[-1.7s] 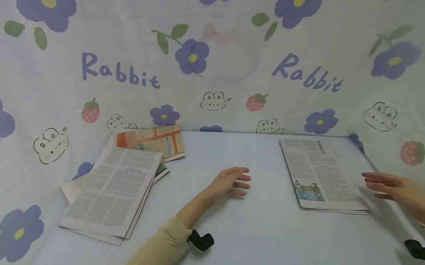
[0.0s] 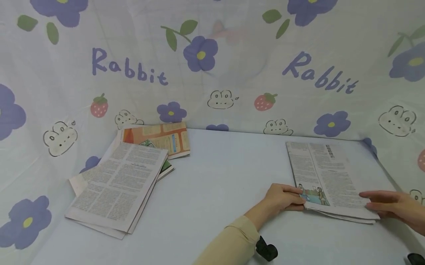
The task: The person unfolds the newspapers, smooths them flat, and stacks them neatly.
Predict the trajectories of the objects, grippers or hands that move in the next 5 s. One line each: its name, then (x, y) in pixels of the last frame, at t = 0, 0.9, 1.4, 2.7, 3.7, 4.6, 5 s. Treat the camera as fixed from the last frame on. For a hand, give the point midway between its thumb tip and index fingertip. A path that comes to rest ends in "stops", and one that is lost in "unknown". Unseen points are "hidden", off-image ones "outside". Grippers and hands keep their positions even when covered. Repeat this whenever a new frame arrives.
newspaper with red masthead and cartoon: (328, 179) (327, 177) (327, 176) (326, 176) (262, 188) (236, 195) (237, 195)
left hand: (299, 191) (297, 185) (297, 184) (297, 186) (236, 189) (211, 199) (211, 200)
right hand: (350, 194) (358, 198) (355, 196) (352, 195) (289, 197) (264, 208) (265, 209)

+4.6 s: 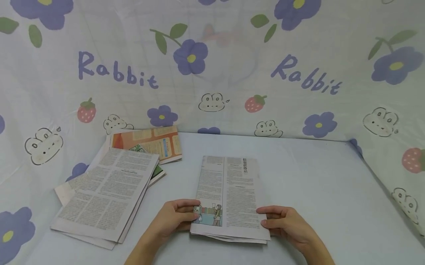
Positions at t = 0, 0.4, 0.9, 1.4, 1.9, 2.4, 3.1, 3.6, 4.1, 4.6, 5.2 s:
newspaper with red masthead and cartoon: (230, 197) (230, 196) (230, 196) (229, 195) (227, 195) (228, 196) (231, 196) (236, 196) (242, 192) (229, 193) (232, 194)
left hand: (205, 202) (204, 202) (203, 195) (248, 197) (255, 201) (252, 206) (252, 205) (250, 200) (219, 186) (181, 191) (177, 194)
right hand: (258, 208) (258, 209) (262, 206) (260, 203) (256, 207) (256, 210) (257, 209) (261, 206) (271, 202) (283, 200) (288, 204)

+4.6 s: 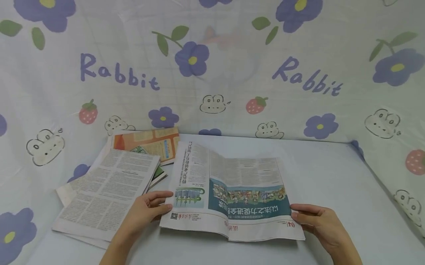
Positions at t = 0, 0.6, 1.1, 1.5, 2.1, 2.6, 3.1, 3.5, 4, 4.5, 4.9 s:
right hand: (285, 202) (290, 206) (290, 207) (290, 208) (290, 208) (290, 208) (290, 208) (290, 208) (292, 204) stops

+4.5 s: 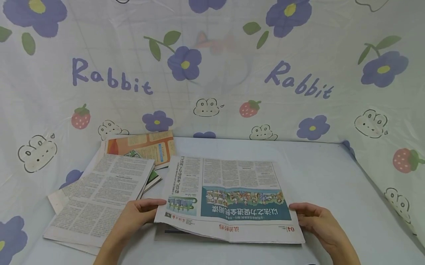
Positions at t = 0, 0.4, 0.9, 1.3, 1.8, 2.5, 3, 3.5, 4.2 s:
newspaper with red masthead and cartoon: (228, 198) (227, 198) (226, 197) (225, 197) (225, 197) (226, 203) (225, 204) (225, 203) (230, 212)
left hand: (173, 199) (170, 197) (169, 197) (170, 196) (170, 196) (169, 195) (168, 193) (170, 194) (168, 179)
right hand: (288, 206) (288, 206) (286, 204) (285, 202) (285, 203) (292, 203) (289, 200) (289, 200) (307, 186)

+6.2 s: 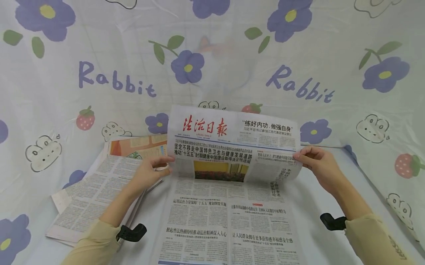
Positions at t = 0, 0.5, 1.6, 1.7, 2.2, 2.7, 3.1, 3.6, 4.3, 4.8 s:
newspaper with red masthead and cartoon: (230, 188) (230, 188) (243, 203) stops
left hand: (181, 163) (185, 169) (193, 180) stops
right hand: (292, 155) (280, 175) (292, 187) (293, 187) (291, 186) (291, 185) (290, 188) stops

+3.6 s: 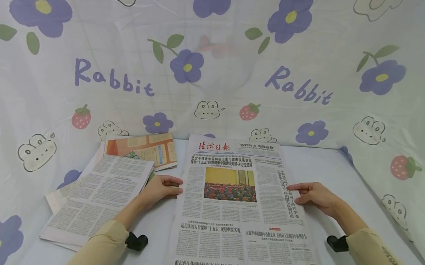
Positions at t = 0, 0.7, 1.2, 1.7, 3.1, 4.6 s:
left hand: (189, 182) (189, 182) (189, 182) (190, 182) (277, 204) (284, 199)
right hand: (286, 189) (286, 189) (286, 189) (286, 189) (301, 199) (290, 197)

